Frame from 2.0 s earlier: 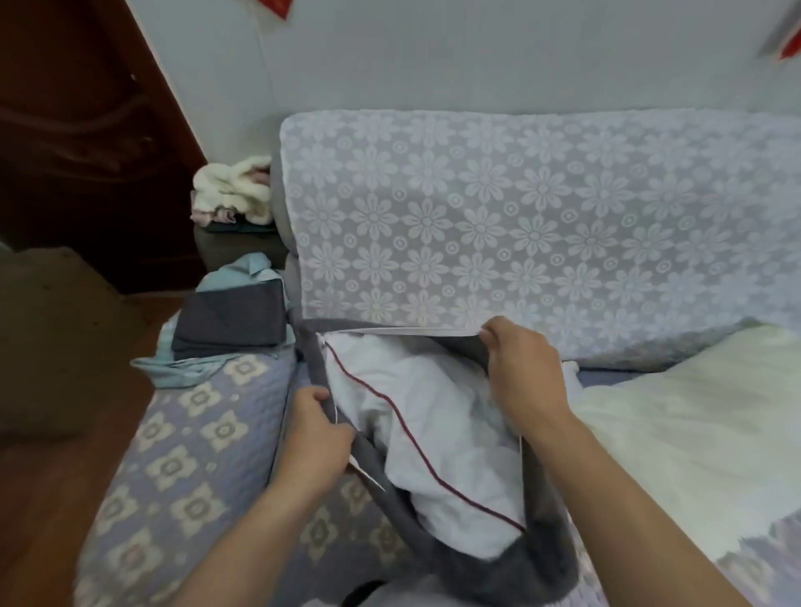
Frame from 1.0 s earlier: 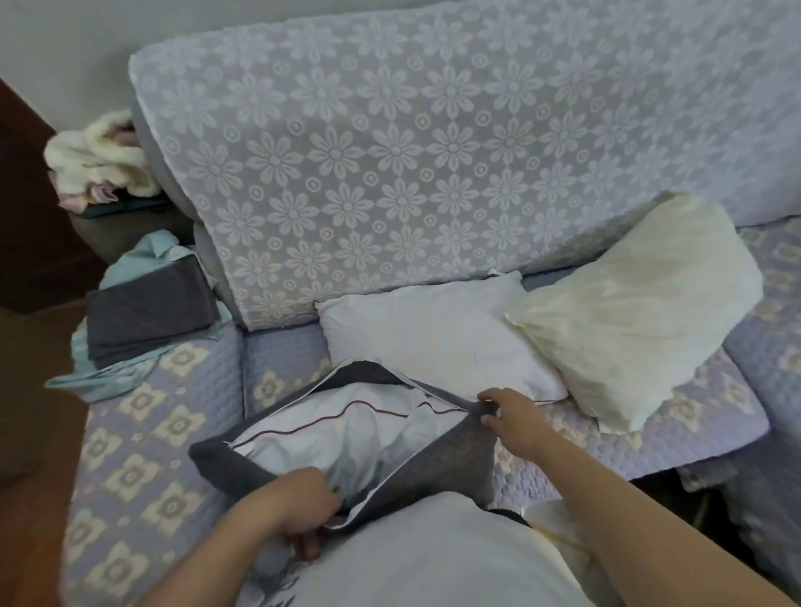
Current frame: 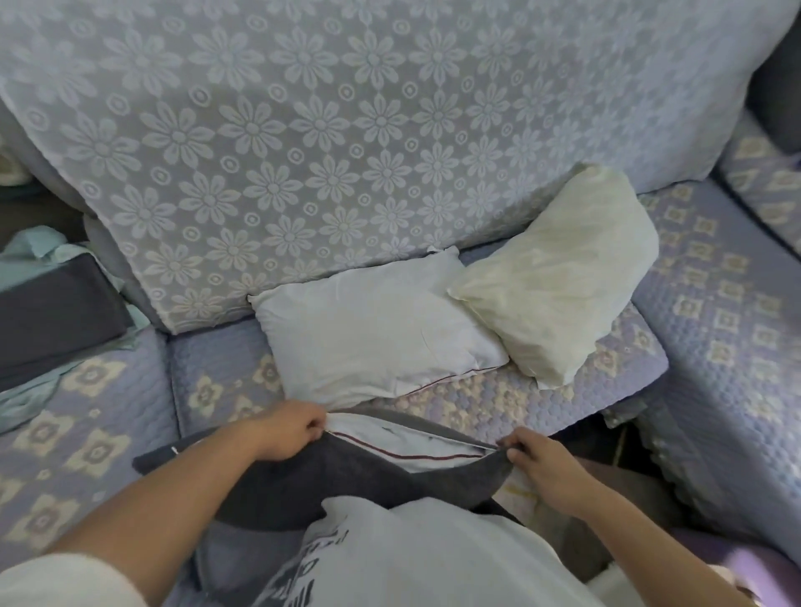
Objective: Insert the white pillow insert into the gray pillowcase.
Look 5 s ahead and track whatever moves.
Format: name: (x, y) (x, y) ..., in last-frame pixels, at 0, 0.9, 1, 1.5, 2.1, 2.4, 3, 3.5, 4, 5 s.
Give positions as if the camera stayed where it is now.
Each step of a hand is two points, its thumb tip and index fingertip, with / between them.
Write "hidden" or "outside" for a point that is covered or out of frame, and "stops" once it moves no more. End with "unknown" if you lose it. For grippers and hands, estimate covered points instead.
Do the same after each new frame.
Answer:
gray pillowcase with white insert inside: (344, 473) (389, 440) (386, 440) (394, 460) (379, 449) (363, 462) (363, 451) (367, 447) (368, 446) (407, 396)
left hand: (320, 432)/(313, 439) (382, 478)/(378, 476) (375, 477)/(370, 477) (369, 481)/(358, 490) (353, 510)/(341, 498) (223, 552)/(216, 550) (227, 579)/(227, 564) (218, 561)/(227, 555) (239, 583)/(238, 551) (300, 423)/(293, 441)
right hand: (509, 451)/(508, 458) (388, 477)/(382, 452) (387, 480)/(382, 458) (428, 409)/(411, 394) (424, 456)/(425, 460) (387, 464)/(362, 446) (237, 553)/(243, 539) (225, 543)/(245, 541) (255, 561)/(247, 565) (343, 453)/(329, 430)

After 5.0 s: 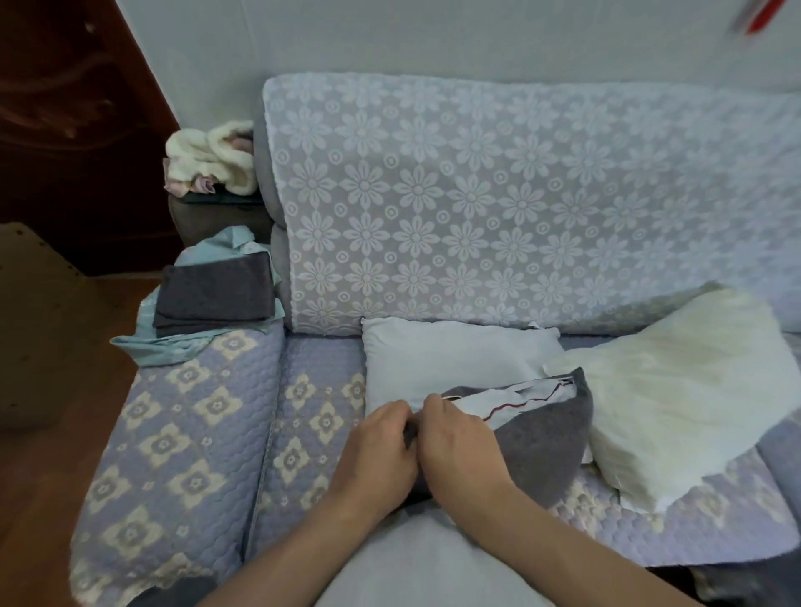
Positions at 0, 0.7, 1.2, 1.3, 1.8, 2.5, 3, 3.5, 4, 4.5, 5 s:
gray pillowcase with white insert inside: (513, 438) (520, 444) (490, 448) (493, 447) (495, 442) (483, 454) (478, 463) (473, 472) (476, 458) (477, 462) (472, 466)
left hand: (413, 428)/(407, 440) (420, 457)/(406, 459) (399, 487)/(383, 481) (400, 475)/(387, 476) (395, 472)/(388, 478) (371, 472)/(358, 478) (385, 508)/(375, 509) (388, 528)/(378, 533) (387, 515)/(381, 517) (389, 529)/(380, 525) (383, 529)/(377, 527)
right hand: (437, 472)/(435, 444) (442, 437)/(444, 434) (406, 460)/(411, 470) (401, 454)/(410, 464) (422, 448)/(422, 443) (421, 437)/(428, 450) (403, 491)/(417, 497) (397, 537)/(397, 540) (390, 505)/(398, 516) (399, 506)/(390, 502) (406, 498)/(399, 483)

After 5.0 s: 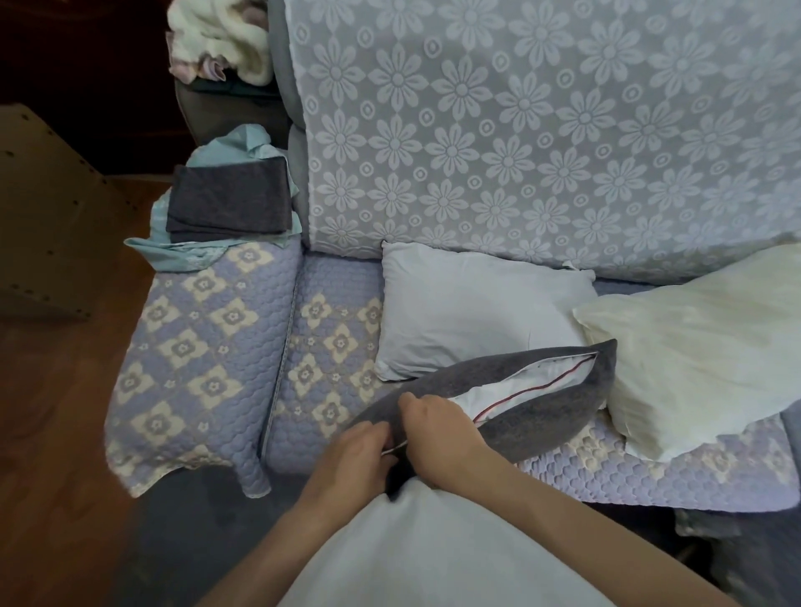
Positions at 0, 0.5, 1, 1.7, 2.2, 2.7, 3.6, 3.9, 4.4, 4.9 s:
gray pillowcase with white insert inside: (488, 404) (462, 415) (464, 421) (458, 418) (457, 417) (466, 416) (448, 414) stops
left hand: (391, 452)/(385, 450) (354, 461)/(345, 465) (393, 466)/(386, 449) (390, 455)/(382, 454) (382, 454)/(378, 459) (401, 441)/(400, 441) (447, 433)/(445, 429) (454, 435)/(445, 435) (445, 437)/(435, 440) (445, 434)/(435, 437)
right hand: (416, 427)/(410, 412) (443, 424)/(434, 430) (434, 469)/(427, 459) (393, 436)/(398, 441) (394, 450)/(391, 443) (418, 472)/(413, 440) (476, 424)/(480, 433) (477, 427)/(478, 437) (492, 436)/(479, 426) (493, 444)/(465, 424)

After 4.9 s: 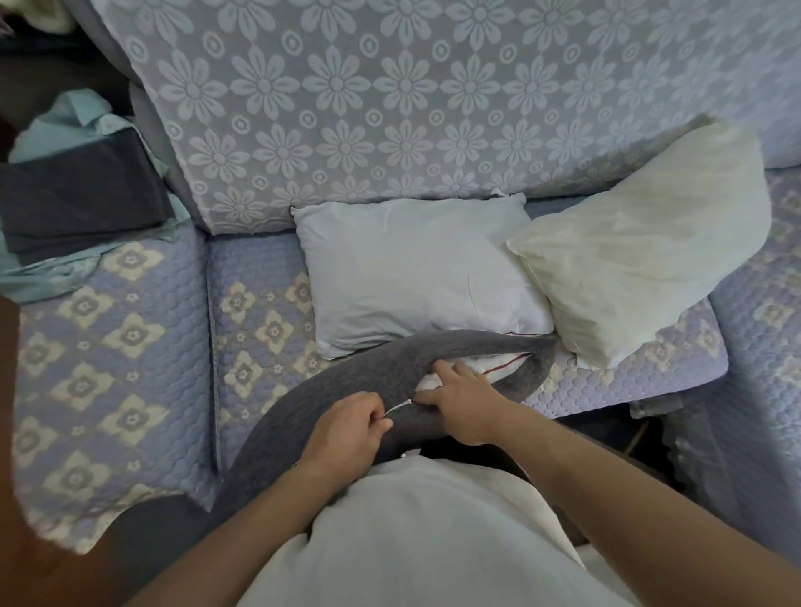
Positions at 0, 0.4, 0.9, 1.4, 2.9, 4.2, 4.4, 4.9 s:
gray pillowcase with white insert inside: (388, 390) (385, 390) (387, 386) (383, 385) (381, 385) (367, 397) (375, 391) (380, 391)
left hand: (389, 415)/(379, 422) (393, 425)/(380, 433) (395, 421)/(384, 426) (390, 418)/(383, 425) (394, 403)/(395, 404) (448, 407)/(440, 390) (452, 393)/(446, 389) (446, 393)/(443, 394)
right hand: (442, 410)/(412, 395) (447, 425)/(435, 389) (404, 397)/(413, 389) (408, 397)/(417, 401) (442, 385)/(442, 383) (470, 383)/(472, 386) (475, 386)/(481, 385) (552, 358)/(551, 365)

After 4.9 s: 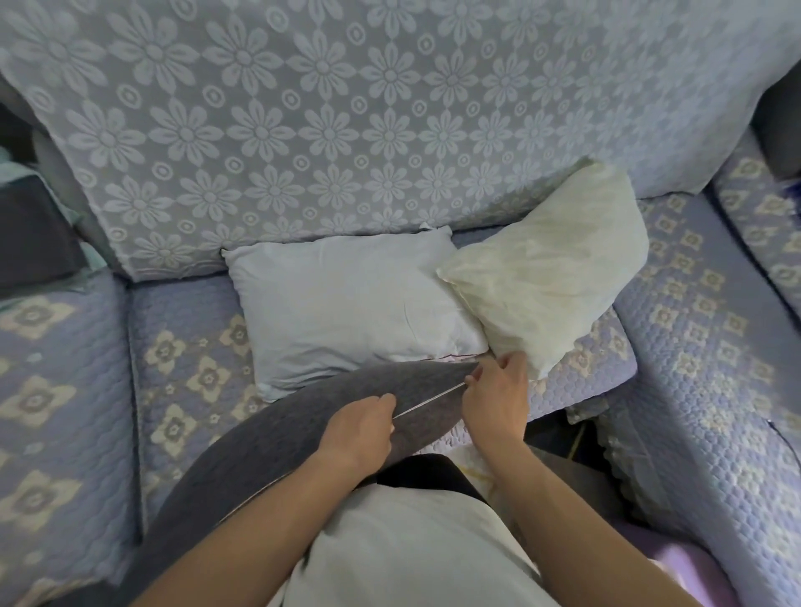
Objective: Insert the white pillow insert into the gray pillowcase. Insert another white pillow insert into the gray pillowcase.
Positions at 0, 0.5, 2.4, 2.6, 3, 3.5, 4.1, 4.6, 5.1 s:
gray pillowcase with white insert inside: (325, 428) (332, 431) hidden (618, 324) stops
white pillow insert: (350, 307) (350, 307) (350, 307) (350, 307) (350, 307) (359, 305) (304, 382) (295, 386) (295, 386)
left hand: (387, 420)/(383, 422) (297, 489)/(278, 418) (600, 287)/(583, 282) (578, 292)/(559, 288) (409, 381)/(397, 387) (276, 308)/(253, 325) (223, 392)/(188, 397) (104, 407)/(73, 408) (42, 453)/(16, 433)
right hand: (481, 374)/(480, 381) (481, 380)/(479, 357) unknown

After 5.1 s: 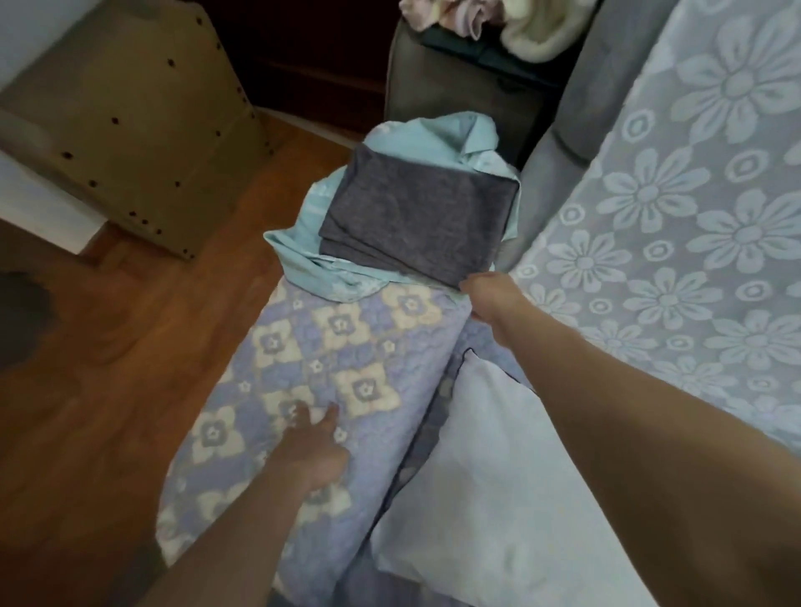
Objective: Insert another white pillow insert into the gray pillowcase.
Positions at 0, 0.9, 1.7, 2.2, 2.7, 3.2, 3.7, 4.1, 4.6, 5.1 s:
empty gray pillowcase: (419, 215) outside outside outside outside outside (625, 520) (698, 546) outside outside

